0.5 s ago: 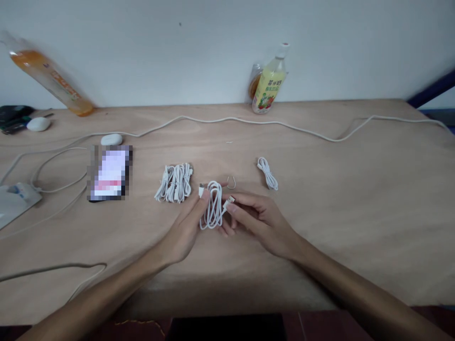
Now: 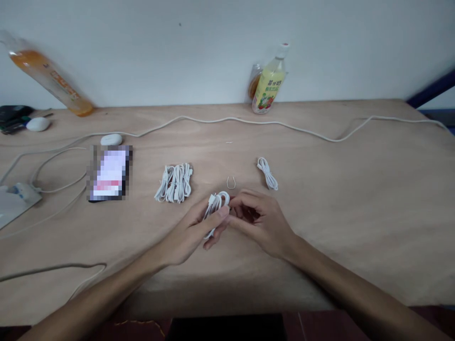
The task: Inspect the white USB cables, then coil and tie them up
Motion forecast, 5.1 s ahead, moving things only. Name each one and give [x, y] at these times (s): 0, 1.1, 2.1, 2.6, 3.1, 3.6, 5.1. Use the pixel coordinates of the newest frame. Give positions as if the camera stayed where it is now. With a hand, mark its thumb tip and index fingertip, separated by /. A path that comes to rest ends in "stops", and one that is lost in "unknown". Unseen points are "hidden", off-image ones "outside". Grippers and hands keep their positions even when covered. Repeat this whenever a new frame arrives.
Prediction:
coiled white USB cable: [216, 210] [230, 233] [233, 228] [233, 227] [234, 226] [234, 226] [236, 220]
left hand: [236, 211]/[225, 222] [236, 247]/[249, 208] [231, 231]/[230, 239] [230, 237]/[233, 238] [226, 220]/[221, 244] [223, 217]/[220, 241] [231, 219]/[227, 227]
right hand: [219, 214]/[230, 221] [220, 222]/[222, 235] [225, 217]/[230, 230] [232, 213]/[240, 234] [232, 215]/[237, 234] [232, 215]/[235, 231] [228, 202]/[232, 229]

